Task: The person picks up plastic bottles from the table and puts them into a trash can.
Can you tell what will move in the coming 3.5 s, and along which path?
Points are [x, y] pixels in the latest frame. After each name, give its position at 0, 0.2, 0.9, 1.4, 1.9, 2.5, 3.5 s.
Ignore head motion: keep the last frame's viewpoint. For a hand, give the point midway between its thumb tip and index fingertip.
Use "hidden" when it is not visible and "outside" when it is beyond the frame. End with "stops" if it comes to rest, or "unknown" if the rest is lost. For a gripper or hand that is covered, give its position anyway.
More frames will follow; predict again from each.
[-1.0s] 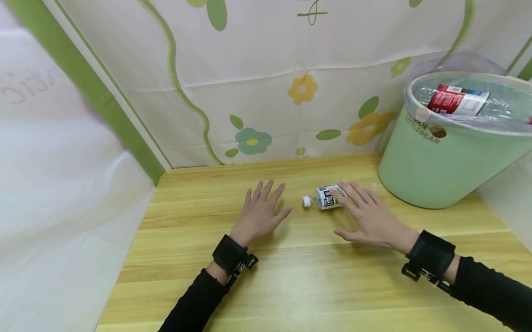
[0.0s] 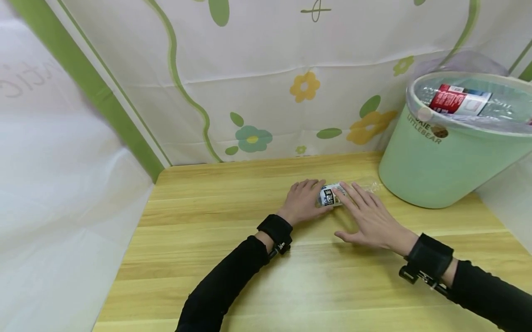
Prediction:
clear plastic bottle with white label: [338, 195] [338, 194] [330, 194] [341, 205] [344, 210] [344, 214] hidden
left hand: [330, 194] [332, 195] [320, 195] [331, 206] [333, 212] [327, 210] unknown
right hand: [338, 213] [337, 214] [342, 209] [345, 207] [350, 209] [352, 218] unknown

